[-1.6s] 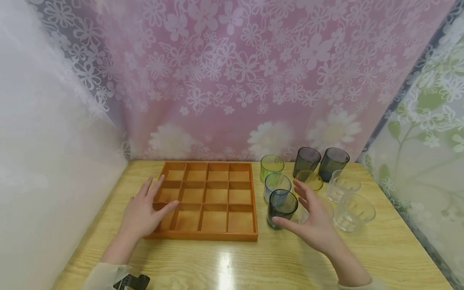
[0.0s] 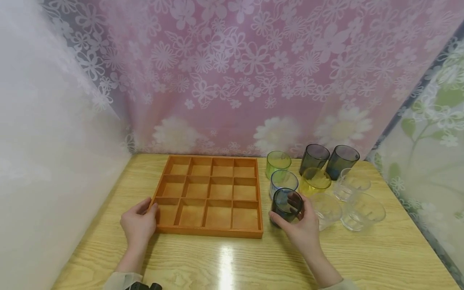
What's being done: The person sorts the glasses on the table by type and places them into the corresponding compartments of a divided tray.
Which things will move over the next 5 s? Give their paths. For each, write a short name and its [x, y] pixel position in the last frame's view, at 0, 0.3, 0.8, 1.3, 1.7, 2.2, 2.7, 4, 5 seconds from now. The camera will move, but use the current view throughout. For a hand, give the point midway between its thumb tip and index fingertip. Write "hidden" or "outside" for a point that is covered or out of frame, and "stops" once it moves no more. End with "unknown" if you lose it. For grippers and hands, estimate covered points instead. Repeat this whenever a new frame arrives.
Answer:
dark gray glass: [286, 207] [286, 207] [286, 207] [285, 207] [283, 202] [274, 191] [255, 178] [213, 152] [201, 158]
right hand: [285, 203] [285, 202] [285, 202] [284, 203] [282, 198] [272, 188] [252, 174] [213, 146] [201, 153]

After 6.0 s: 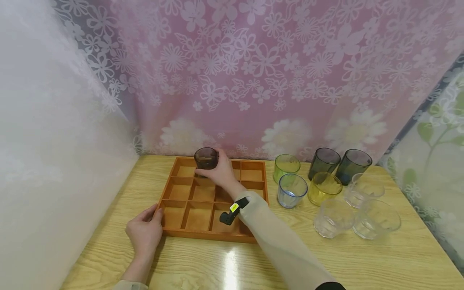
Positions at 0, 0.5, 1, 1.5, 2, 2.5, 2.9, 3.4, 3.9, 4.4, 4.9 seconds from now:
right hand: [210, 159] [218, 156] [230, 160] [246, 164] [273, 175] [303, 189] [321, 199] [339, 204] [339, 209] [335, 213] [333, 213]

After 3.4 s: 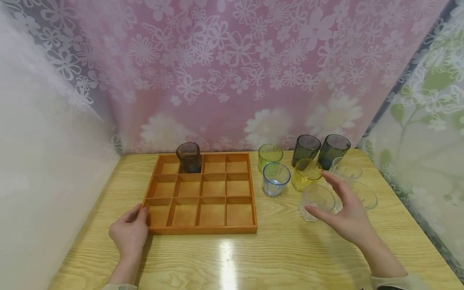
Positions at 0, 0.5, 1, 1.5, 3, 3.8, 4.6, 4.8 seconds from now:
clear faceted glass: [316, 203] [316, 203] [317, 203] [315, 202] [255, 175] [213, 173] [187, 177] [186, 177]
right hand: [319, 190] [320, 195] [317, 198] [315, 199] [254, 173] [212, 168] [188, 173] [186, 174]

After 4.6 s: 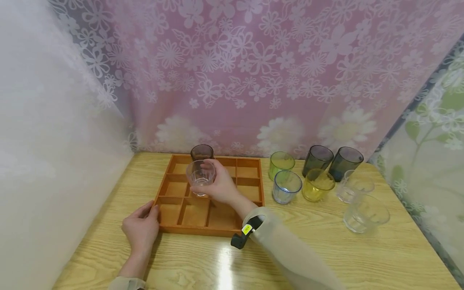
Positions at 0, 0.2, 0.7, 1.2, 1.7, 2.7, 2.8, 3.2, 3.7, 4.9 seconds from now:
right hand: [202, 173] [201, 174] [199, 179] [201, 180] [209, 179] [250, 178] [257, 180] [286, 184] [324, 190] [387, 200]

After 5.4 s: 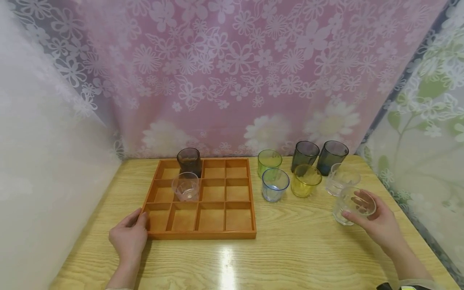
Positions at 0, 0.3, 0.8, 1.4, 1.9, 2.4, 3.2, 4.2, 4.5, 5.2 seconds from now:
clear faceted glass: [354, 206] [354, 207] [353, 209] [347, 205] [319, 188] [279, 178] [233, 174] [212, 182] [211, 183] [212, 185]
right hand: [356, 199] [354, 201] [350, 203] [343, 200] [317, 185] [277, 175] [231, 172] [212, 179] stops

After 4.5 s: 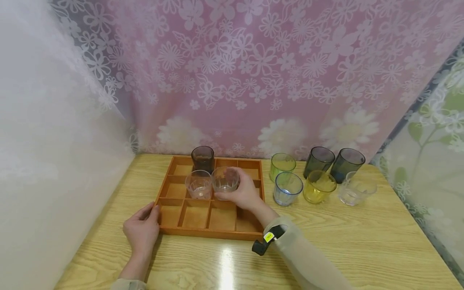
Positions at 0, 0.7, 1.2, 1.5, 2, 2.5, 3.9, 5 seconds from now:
blue-rimmed glass: [288, 188] [288, 188] [288, 188] [288, 188] [288, 188] [288, 188] [289, 188] [262, 185]
right hand: [225, 181] [225, 183] [234, 180] [246, 179] [277, 175] [293, 175] [287, 184] [256, 183]

